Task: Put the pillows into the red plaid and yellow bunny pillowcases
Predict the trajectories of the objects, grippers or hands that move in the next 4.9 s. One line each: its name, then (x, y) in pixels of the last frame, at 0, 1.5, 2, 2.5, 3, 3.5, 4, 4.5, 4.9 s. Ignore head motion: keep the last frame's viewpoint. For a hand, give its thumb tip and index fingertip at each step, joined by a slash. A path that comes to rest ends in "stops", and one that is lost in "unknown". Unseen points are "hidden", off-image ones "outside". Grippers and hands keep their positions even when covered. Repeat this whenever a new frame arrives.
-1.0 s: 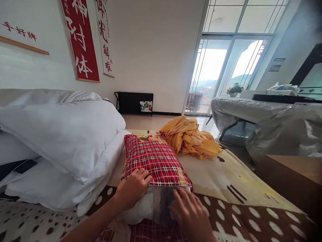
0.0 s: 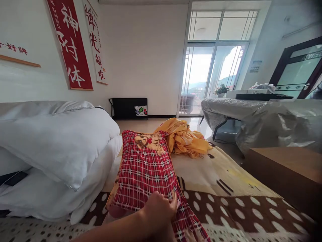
red plaid pillowcase: (145, 172) (141, 182) (145, 175) (140, 176) (142, 171) (144, 175) (142, 176) (142, 175) (145, 191)
grey, white and pink patterned pillow: (141, 192) hidden (146, 201) (146, 202) (146, 202) (143, 197) (137, 199) (138, 198) (143, 169)
left hand: (170, 208)/(171, 205) (87, 228)/(93, 234) (141, 193)/(148, 186) (176, 191)/(177, 192) (161, 186)/(162, 187) (115, 189)/(123, 181) (93, 212)/(112, 200) (116, 216)/(118, 188) (118, 173)/(124, 159)

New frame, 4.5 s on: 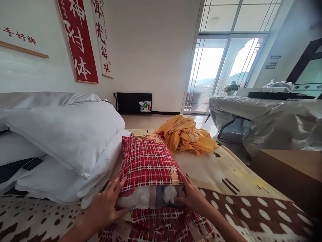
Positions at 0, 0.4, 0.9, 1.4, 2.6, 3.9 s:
red plaid pillowcase: (148, 168) (152, 184) (150, 167) (150, 168) (152, 186) (156, 182)
grey, white and pink patterned pillow: (149, 190) (155, 162) (154, 184) stops
left hand: (123, 204)/(126, 179) (125, 165)/(131, 152) (121, 215)/(132, 205) (141, 217)/(146, 204) (135, 164)/(130, 172) (119, 189)/(122, 192)
right hand: (178, 196)/(177, 170) (180, 163)/(174, 151) (185, 198)/(184, 205) (177, 214)/(173, 210) (173, 176)/(171, 179) (197, 178)/(193, 177)

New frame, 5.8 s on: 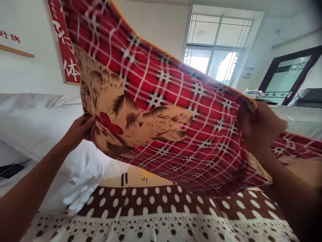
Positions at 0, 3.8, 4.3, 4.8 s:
red plaid pillowcase: (169, 124) (144, 180) (145, 186) (150, 192)
grey, white and pink patterned pillow: (174, 134) (147, 179) (147, 185) (149, 191)
right hand: (242, 106)/(232, 111) (185, 157)/(183, 153) (194, 168)/(193, 171) (187, 174)/(188, 177)

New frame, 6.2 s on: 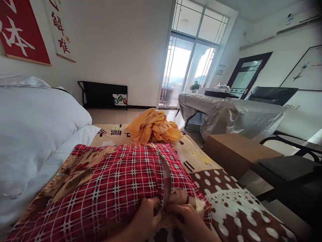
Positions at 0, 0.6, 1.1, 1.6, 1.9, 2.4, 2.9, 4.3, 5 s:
red plaid pillowcase: (118, 188) (119, 188) (119, 187) (117, 192) (118, 189) (130, 188) (135, 185) (127, 178) (123, 175)
left hand: (164, 210)/(164, 215) (170, 207)/(168, 204) (158, 208)/(159, 214) (170, 241)/outside (160, 232)/(157, 240) (170, 149)/(163, 145) (164, 154)/(162, 162) (167, 179)/(162, 190) (176, 163)/(162, 171)
right hand: (170, 216)/(164, 216) (174, 236)/(167, 222) (173, 217)/(168, 219) (163, 162)/(166, 156) (167, 155)/(165, 158) (179, 175)/(167, 162) (181, 192)/(171, 182) (179, 184)/(170, 176) (181, 183)/(172, 176)

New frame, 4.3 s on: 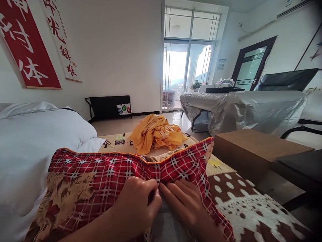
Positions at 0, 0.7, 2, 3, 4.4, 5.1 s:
red plaid pillowcase: (113, 192) (110, 189) (113, 189) (115, 189) (124, 199) (129, 197)
left hand: (156, 190)/(151, 202) (164, 171)/(152, 181) (159, 160)/(156, 166) (163, 164)/(165, 166) (167, 176)/(172, 181) (157, 158)/(161, 158)
right hand: (167, 195)/(159, 187) (170, 194)/(161, 186) (173, 190)/(164, 183) (172, 186)/(167, 185) (174, 184)/(168, 184) (165, 167)/(163, 171)

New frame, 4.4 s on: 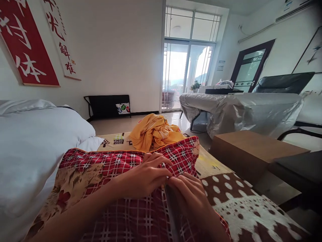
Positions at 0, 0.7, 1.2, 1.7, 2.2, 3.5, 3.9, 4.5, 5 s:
red plaid pillowcase: (123, 200) (129, 198) (128, 199) (128, 199) (123, 192) (124, 196) stops
left hand: (168, 177)/(173, 182) (156, 159)/(160, 159) (159, 166)/(163, 168) (157, 173)/(159, 176) (159, 194)/(164, 191) outside/(171, 240) outside (172, 241)/(172, 235) (170, 238)/(171, 236)
right hand: (174, 185)/(168, 185) (165, 168)/(163, 171) (166, 167)/(163, 169) stops

